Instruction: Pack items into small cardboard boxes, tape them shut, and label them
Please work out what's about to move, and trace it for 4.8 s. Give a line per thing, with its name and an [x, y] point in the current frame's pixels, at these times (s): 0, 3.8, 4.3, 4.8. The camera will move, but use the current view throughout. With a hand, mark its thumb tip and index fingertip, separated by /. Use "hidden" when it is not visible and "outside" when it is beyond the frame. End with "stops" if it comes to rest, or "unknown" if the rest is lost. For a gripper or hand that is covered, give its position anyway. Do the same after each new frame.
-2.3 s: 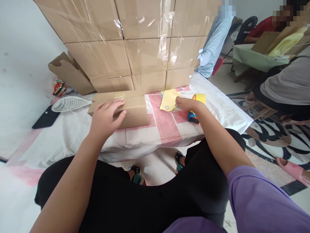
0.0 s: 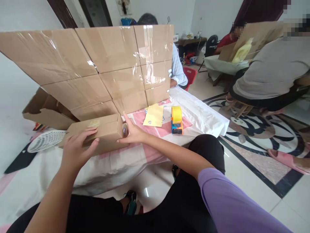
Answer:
small cardboard box: [96, 134] [179, 88] stops
small cardboard box: [46, 113] [121, 123] [125, 128] [124, 125]
red and clear snack packet: [42, 121] [42, 121] [37, 112] outside
left hand: [98, 138]/[98, 132] [82, 128]/[81, 130] [60, 114]/[54, 112] [2, 114]/[0, 111]
right hand: [117, 143]/[124, 113] [135, 133]/[138, 119] [136, 139]/[135, 136] [132, 138]/[134, 138]

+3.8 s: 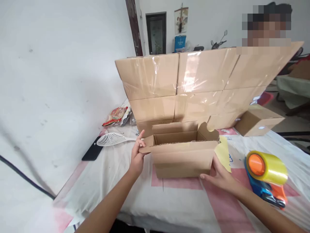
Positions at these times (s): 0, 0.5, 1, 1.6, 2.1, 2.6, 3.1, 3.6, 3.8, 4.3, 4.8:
small cardboard box: [180, 152] [185, 159] [187, 157] [171, 165] [166, 164] [177, 163] [193, 160] [190, 159] [191, 160] [195, 160] [190, 158]
red and clear snack packet: [116, 116] [110, 116] [92, 103] [193, 154] [180, 162] [193, 155] stops
left hand: [146, 149]/[144, 149] [123, 121]/[120, 118] [94, 114]/[93, 111] [164, 152]/[167, 149] [159, 164]/[161, 159] [145, 176]/[147, 148] [170, 171]/[172, 162] [165, 163]/[170, 155] [166, 157]/[159, 141] [187, 175]/[192, 155] [204, 177]/[195, 157]
right hand: [200, 176]/[200, 153] [191, 177]/[188, 170] [189, 175]/[187, 173] [189, 180]/[184, 166] [187, 185]/[185, 152] unknown

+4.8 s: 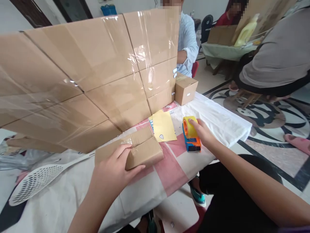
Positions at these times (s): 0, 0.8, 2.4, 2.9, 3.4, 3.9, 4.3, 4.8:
small cardboard box: [132, 151] [128, 151] [129, 158] stops
tape dispenser with yellow tape roll: [191, 133] [180, 145] [179, 138] [186, 130] [184, 143] [196, 122] [193, 127] [192, 124]
strip of clear tape: hidden hidden hidden [186, 162] [187, 172] [177, 175] [175, 174] [175, 169]
left hand: [142, 165]/[134, 149] [154, 162]/[141, 141] [191, 176]/[189, 183] [194, 180]/[190, 186] [183, 174]/[185, 181] [174, 174]/[177, 177] [171, 172]/[172, 170] [174, 180]/[175, 169]
right hand: [188, 121]/[187, 125] [178, 125]/[173, 133] [187, 121]/[185, 134] [184, 120]/[185, 125] [188, 117]/[181, 127] [201, 107]/[194, 114] [196, 108]/[197, 117] [178, 173]/[176, 170]

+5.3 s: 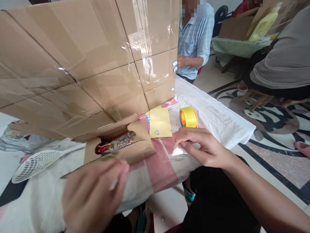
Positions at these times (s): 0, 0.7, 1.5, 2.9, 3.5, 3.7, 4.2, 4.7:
strip of clear tape: [177, 149] [115, 175] [128, 90] hidden hidden hidden hidden hidden
left hand: [125, 167]/[126, 161] [119, 154]/[113, 137] [124, 162]/[120, 141] [105, 167]/[106, 144] [107, 166]/[105, 144] [107, 166]/[105, 144] [108, 164]/[106, 143] [109, 163]/[107, 142]
right hand: [181, 144]/[175, 149] [106, 151]/[104, 158] [139, 106]/[137, 96] [158, 141]/[158, 141] [145, 138]/[143, 136] [146, 145]/[146, 144] [146, 145]/[146, 146] [153, 143]/[156, 143]

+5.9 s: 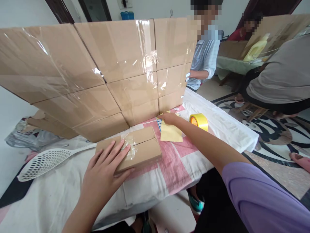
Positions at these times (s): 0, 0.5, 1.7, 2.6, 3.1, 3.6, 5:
small cardboard box: [131, 150] [132, 154] [132, 156] [130, 157] [131, 155] [244, 62] [194, 88]
yellow label sheet: [170, 131] [172, 128] [178, 127] stops
left hand: [130, 166]/[129, 146] [125, 170]/[128, 149] [126, 175]/[127, 153] [124, 173]/[127, 151] [121, 173]/[123, 151] [132, 164]/[136, 149] [158, 175]/[164, 163]
right hand: [166, 120]/[157, 118] [164, 127]/[158, 123] [161, 144]/[152, 134] [164, 157]/[150, 144] [156, 176]/[145, 134] [236, 91]/[275, 70] [192, 76]/[193, 79]

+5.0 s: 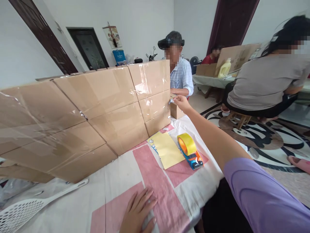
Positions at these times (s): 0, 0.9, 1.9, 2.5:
right hand: [173, 98]/[175, 101] [170, 118]/[171, 116] [150, 137]/[152, 137] [149, 140]/[151, 137]

